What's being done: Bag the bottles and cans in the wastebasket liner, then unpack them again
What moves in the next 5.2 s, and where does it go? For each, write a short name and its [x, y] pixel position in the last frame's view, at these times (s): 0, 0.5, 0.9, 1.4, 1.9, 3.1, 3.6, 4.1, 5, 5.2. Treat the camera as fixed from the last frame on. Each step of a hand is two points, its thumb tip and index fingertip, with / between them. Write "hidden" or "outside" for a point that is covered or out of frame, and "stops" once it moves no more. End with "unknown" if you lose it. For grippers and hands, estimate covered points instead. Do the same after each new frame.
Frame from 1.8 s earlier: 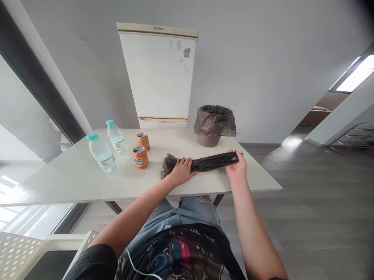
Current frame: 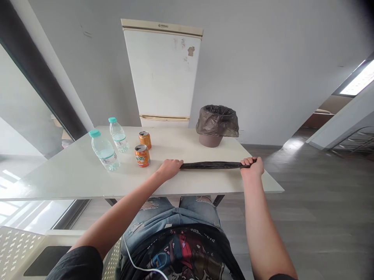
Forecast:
loose black plastic bag: [210, 165] [193, 167] [196, 170] [188, 167] [192, 165] [191, 166] [178, 160] [179, 163] [184, 159] [184, 161]
left hand: [180, 168]/[180, 166] [178, 168]/[179, 161] [178, 168]/[183, 158] [181, 171]/[186, 158] [180, 163]/[182, 163] [176, 154]/[181, 155] [182, 160]/[180, 157] [178, 166]/[178, 165] [186, 168]/[184, 169] [184, 172]/[183, 171]
right hand: [257, 153]/[255, 159] [192, 151]/[191, 152] [183, 150]/[181, 151] [193, 172]/[190, 166] [200, 168]/[197, 165] [198, 155]/[197, 149] [179, 156]/[177, 157] [179, 153]/[175, 151] [193, 138]/[191, 142] [192, 140]/[190, 144]

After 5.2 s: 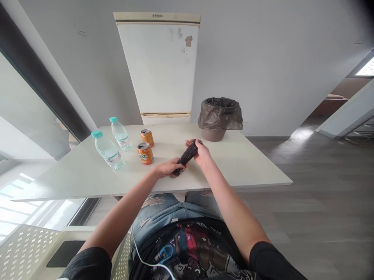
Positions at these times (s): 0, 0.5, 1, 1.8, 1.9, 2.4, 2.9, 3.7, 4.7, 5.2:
loose black plastic bag: [186, 157] [186, 154] [183, 167] [223, 159] [241, 160] [253, 165] [252, 164] [244, 168] stops
mauve wastebasket: [216, 124] [216, 124] [216, 124] [216, 124] [216, 124] [216, 124] [216, 124] [214, 123] [178, 143] [174, 140]
dark wastebasket liner: [220, 114] [220, 114] [220, 114] [220, 114] [220, 114] [220, 114] [220, 114] [217, 113] [177, 135] [173, 131]
left hand: [187, 168]/[187, 167] [187, 163]/[186, 164] [184, 166]/[186, 164] [185, 160]/[190, 163] [187, 162]/[191, 165] [187, 164]/[190, 166] [188, 164]/[190, 167] [188, 173]/[175, 171] [180, 171]/[169, 169] unknown
right hand: [194, 135]/[192, 140] [183, 152]/[184, 147] [182, 160]/[174, 157] [223, 152]/[225, 149] [238, 153]/[241, 150] [259, 146]/[256, 147] [233, 160]/[232, 154] [223, 122]/[228, 110] [175, 131]/[180, 127] [85, 138]/[82, 124]

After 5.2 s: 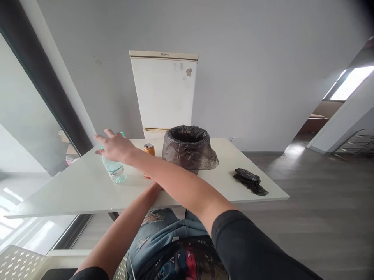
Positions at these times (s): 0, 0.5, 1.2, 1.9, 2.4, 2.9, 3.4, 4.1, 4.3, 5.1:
clear water bottle with teal cap: [115, 166] [113, 136] [182, 135] [182, 139] [177, 141] hidden hidden hidden hidden hidden
clear water bottle with teal cap: [126, 149] [126, 149] [126, 149] [126, 149] [126, 149] [125, 150] [128, 153] [185, 110] [188, 129] hidden
right hand: [97, 151]/[96, 138] [113, 119]/[112, 124] [178, 132]/[179, 127] [187, 141]/[179, 138] [170, 121]/[167, 119] [122, 139]/[114, 135] [130, 145]/[123, 146] [181, 89]/[184, 87] [181, 119]/[184, 115] [174, 131]/[172, 129]

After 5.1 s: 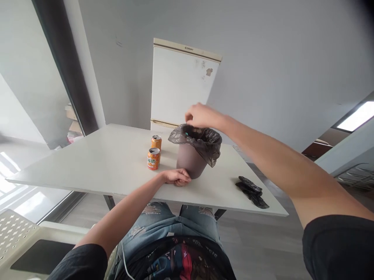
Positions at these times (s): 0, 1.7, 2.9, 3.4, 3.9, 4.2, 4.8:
orange soda can: [154, 159] [205, 135] hidden hidden hidden hidden hidden
orange soda can: [156, 143] [156, 143] hidden [154, 129] [208, 127] [208, 136] [214, 137]
left hand: [192, 181]/[179, 179] [192, 181]/[179, 179] [191, 183]/[181, 179] [193, 181]/[180, 180] [192, 180]/[179, 179] [191, 179]/[178, 178] [177, 153]/[167, 162]
right hand: [189, 126]/[187, 125] [208, 137]/[203, 128] unknown

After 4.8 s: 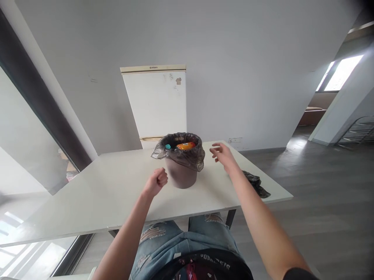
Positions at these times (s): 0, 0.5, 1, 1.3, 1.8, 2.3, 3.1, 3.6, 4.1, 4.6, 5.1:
dark wastebasket liner: [181, 151] [183, 150] [184, 142] [182, 143] [183, 143] [181, 138] [180, 142] [180, 145] [178, 143] [177, 146] [175, 147]
left hand: [163, 168]/[157, 179] [161, 148]/[158, 154] [145, 136]/[142, 141] [140, 131]/[141, 135] [161, 138]/[160, 136] [142, 123]/[141, 126] [153, 136]/[161, 128] [154, 123]/[158, 128] [177, 130]/[176, 129] [172, 130]/[173, 127] [177, 142]/[173, 145]
right hand: [210, 148]/[212, 146] [210, 147]/[210, 149] [236, 136]/[237, 140] [230, 146]/[234, 145] [207, 141]/[208, 140] [219, 122]/[215, 121] [207, 137]/[203, 132] [201, 127]/[202, 129] [174, 130]/[181, 128] [180, 144]/[182, 142] [178, 139]/[178, 142]

